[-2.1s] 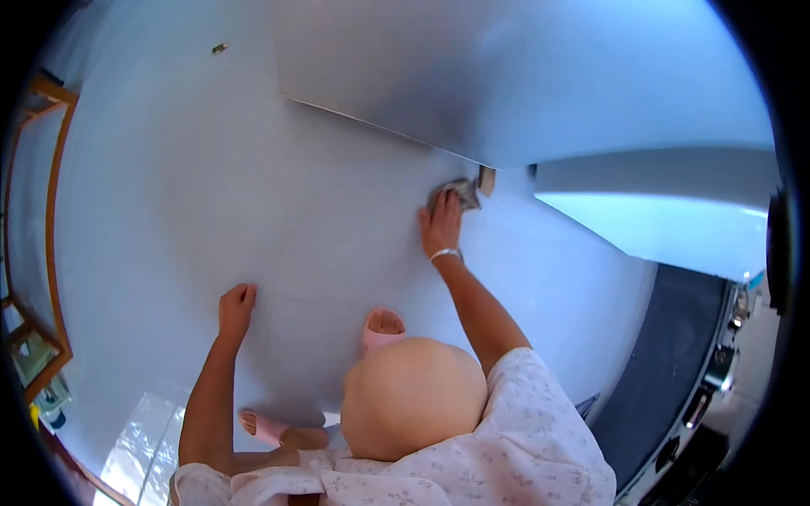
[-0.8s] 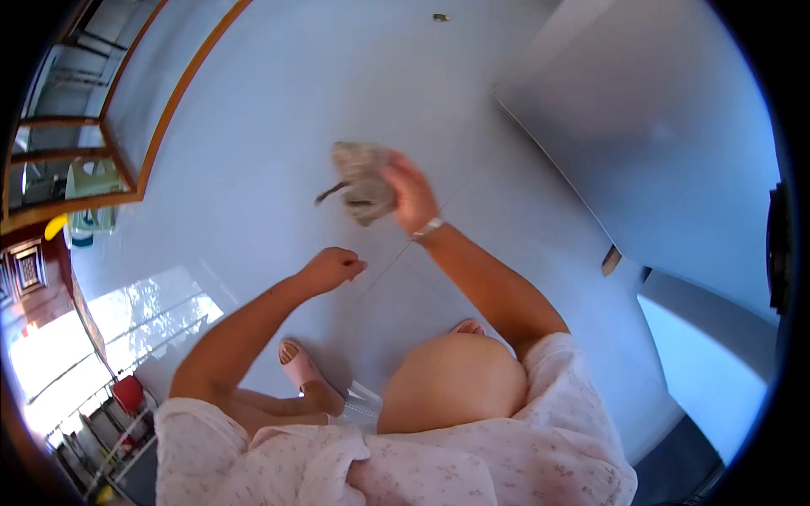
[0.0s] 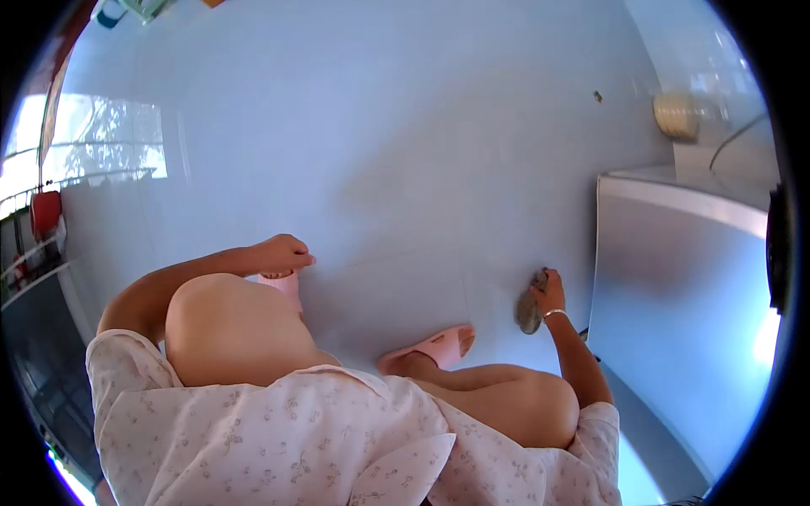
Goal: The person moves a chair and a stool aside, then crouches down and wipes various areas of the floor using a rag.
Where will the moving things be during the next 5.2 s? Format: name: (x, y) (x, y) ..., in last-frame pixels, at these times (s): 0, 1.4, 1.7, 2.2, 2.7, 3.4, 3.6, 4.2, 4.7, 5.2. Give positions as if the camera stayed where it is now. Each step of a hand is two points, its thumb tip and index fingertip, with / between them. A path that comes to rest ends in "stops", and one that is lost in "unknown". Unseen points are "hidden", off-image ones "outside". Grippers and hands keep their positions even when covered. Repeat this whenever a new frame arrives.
gray-brown rag: (532, 304) (321, 210) (241, 96) (315, 238) (207, 100) (249, 82) (276, 77) (563, 221) (365, 42) (357, 1)
left hand: (312, 257)/(295, 268) (284, 216)/(273, 232) (263, 207)/(254, 225) (200, 193)/(199, 212) (189, 194)/(188, 212) (232, 160)/(226, 181) (295, 164)/(281, 177) (305, 136)/(285, 144) (306, 138)/(290, 147) (305, 142)/(291, 150)
right hand: (534, 285)/(548, 266) (340, 220)/(315, 219) (255, 102)/(235, 101) (328, 252)/(307, 259) (216, 104)/(204, 102) (259, 92)/(245, 81) (291, 81)/(282, 55) (544, 212)/(557, 202) (340, 56)/(339, 38) outside

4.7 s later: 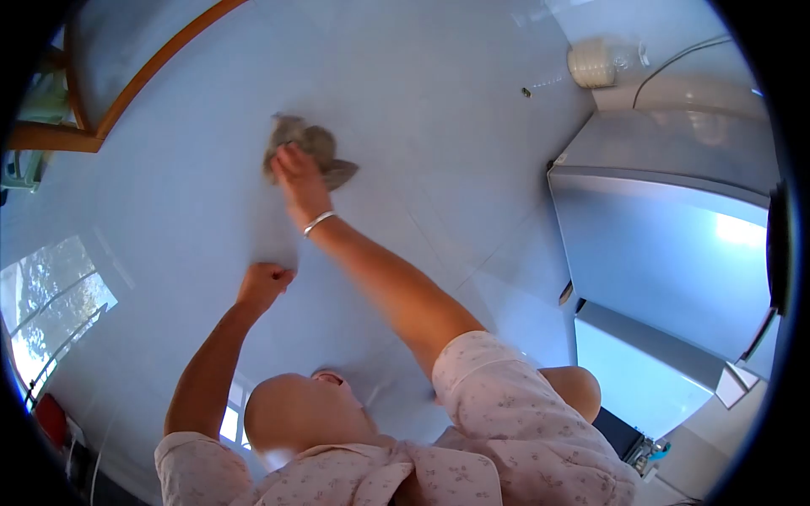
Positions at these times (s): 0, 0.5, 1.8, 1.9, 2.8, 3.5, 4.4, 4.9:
gray-brown rag: (308, 148) (351, 175) (516, 114) (510, 88) (538, 100) (498, 52) (557, 55) (443, 21)
left hand: (292, 270)/(281, 285) (292, 273)/(281, 285) (403, 159)/(400, 178) (403, 162)/(402, 180) (407, 158)/(406, 173) (401, 162)/(402, 178) (459, 122)/(453, 134) (456, 122)/(451, 134)
right hand: (287, 175)/(276, 154) (374, 129)/(361, 115) (499, 118)/(497, 103) (496, 96)/(493, 81) (534, 96)/(539, 93) (517, 41)/(510, 35) (543, 50)/(548, 42) (434, 32)/(428, 20)

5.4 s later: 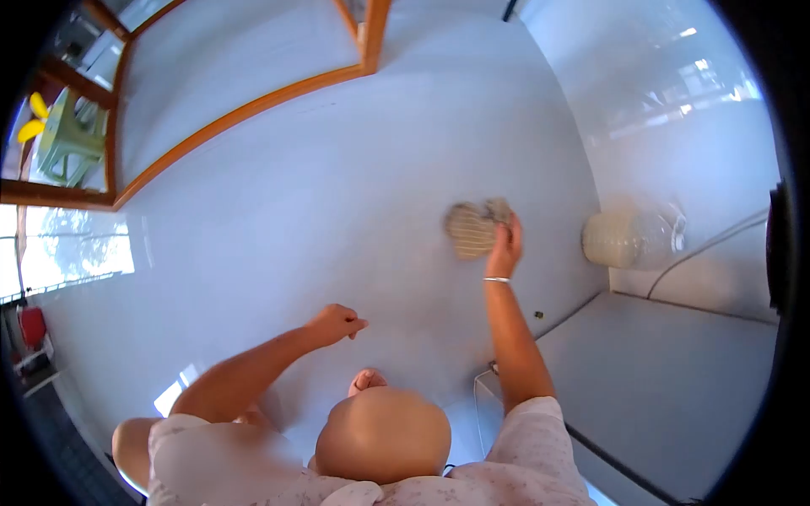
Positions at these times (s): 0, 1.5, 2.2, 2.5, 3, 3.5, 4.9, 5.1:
gray-brown rag: (476, 228) (390, 249) (184, 284) (304, 301) (170, 319) (290, 249) (314, 253) (381, 237)
left hand: (363, 320)/(348, 331) (257, 361)/(252, 374) (246, 358)/(245, 370) (240, 371)/(241, 380) (249, 372)/(247, 372) (246, 376)/(239, 377) (177, 230)/(171, 251) (221, 193)/(209, 214)
right hand: (500, 222)/(506, 208) (384, 260)/(392, 236) (186, 278)/(181, 261) (301, 290)/(311, 270) (171, 313)/(169, 299) (289, 242)/(291, 222) (320, 208)/(315, 221) (401, 190)/(386, 203)

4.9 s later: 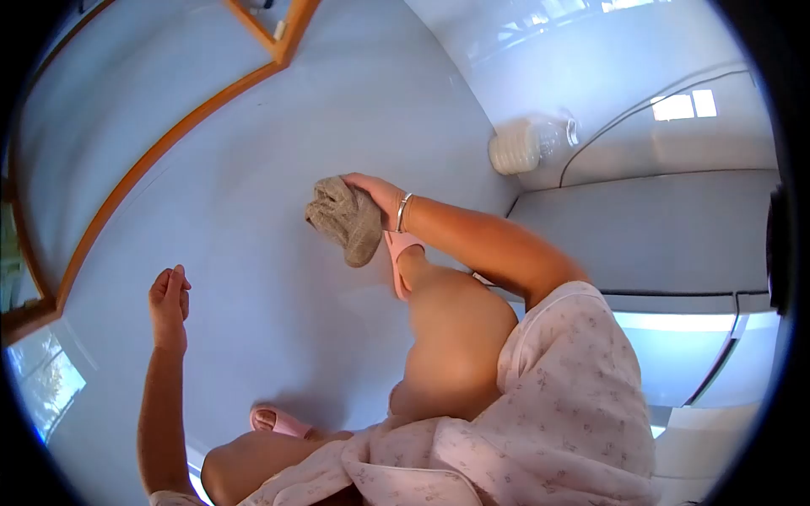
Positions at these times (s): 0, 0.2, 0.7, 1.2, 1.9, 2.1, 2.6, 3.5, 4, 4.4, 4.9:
gray-brown rag: (344, 218) (391, 185) (479, 163) (407, 136) (474, 160) (463, 159) (452, 155) (448, 157) (479, 162) (467, 104) (466, 91)
left hand: (177, 261)/(180, 289) (236, 189)/(229, 216) outside outside outside outside outside outside outside outside outside
right hand: (340, 174)/(332, 190) (399, 144)/(382, 158) (491, 149)/(488, 153) (406, 144)/(406, 136) (480, 158)/(480, 158) (468, 160)/(468, 154) (457, 155)/(453, 151) (453, 158)/(453, 150) (480, 159)/(493, 156) (458, 105)/(465, 92) (464, 91)/(471, 84)

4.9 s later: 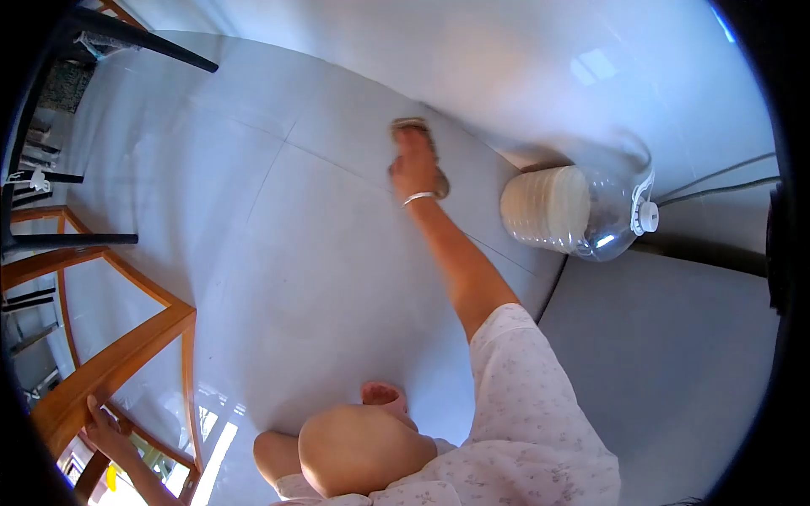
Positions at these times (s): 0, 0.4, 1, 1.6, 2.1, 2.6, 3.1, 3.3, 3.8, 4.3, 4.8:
gray-brown rag: (416, 145) (333, 200) (329, 163) (358, 189) (350, 96) (330, 101) (293, 207) (263, 267) (349, 300) (500, 85) (438, 75)
left hand: (85, 391)/(104, 410) (82, 390)/(105, 411) (87, 394)/(100, 396) (91, 391)/(100, 393) (96, 399)/(98, 397) (99, 399)/(96, 395) (99, 389)/(93, 386) (93, 380)/(88, 375) (94, 397)/(97, 384) (99, 376)/(104, 373) (95, 380)/(99, 377)
right hand: (414, 147)/(419, 125) (333, 208)/(314, 191) (314, 176)/(297, 164) (375, 189)/(362, 164) (335, 100)/(329, 79) (315, 114)/(300, 96) (274, 221)/(262, 214) (261, 275)/(241, 274) (362, 272)/(367, 237) (535, 41)/(540, 49) (457, 33)/(470, 41)

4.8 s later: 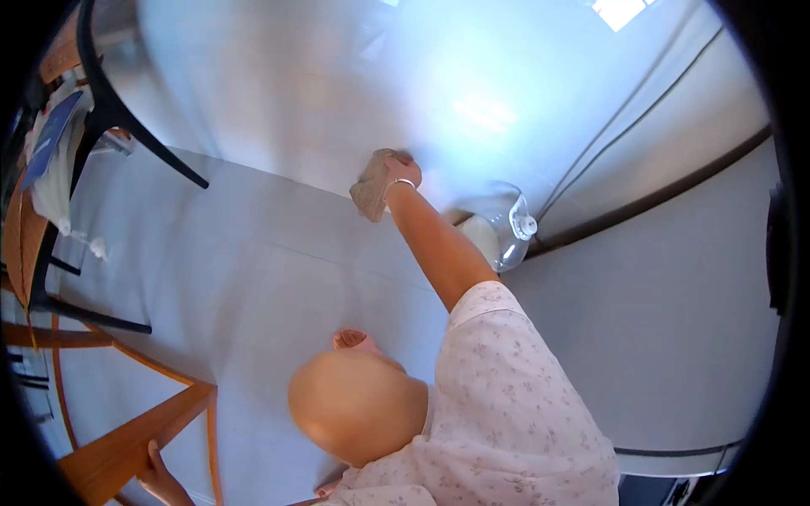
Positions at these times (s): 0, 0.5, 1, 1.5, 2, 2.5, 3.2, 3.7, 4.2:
gray-brown rag: (376, 182) (494, 119) (315, 135) (297, 191) (266, 180) (242, 171) (240, 84) (267, 104) (334, 192)
left hand: (145, 438)/(144, 440) (145, 440)/(149, 444) (146, 445)/(145, 448) (158, 473)/(155, 474) (164, 483)/(159, 482) (155, 459)/(144, 460) (160, 460)/(151, 463) (155, 452)/(153, 456) (157, 468)/(154, 468)
right hand: (383, 152)/(392, 154) (509, 92)/(516, 87) (294, 138)/(287, 131) (292, 199)/(292, 179) (256, 198)/(242, 190) (257, 171)/(239, 165) (244, 104)/(234, 93) (265, 124)/(256, 113) (314, 208)/(317, 184)

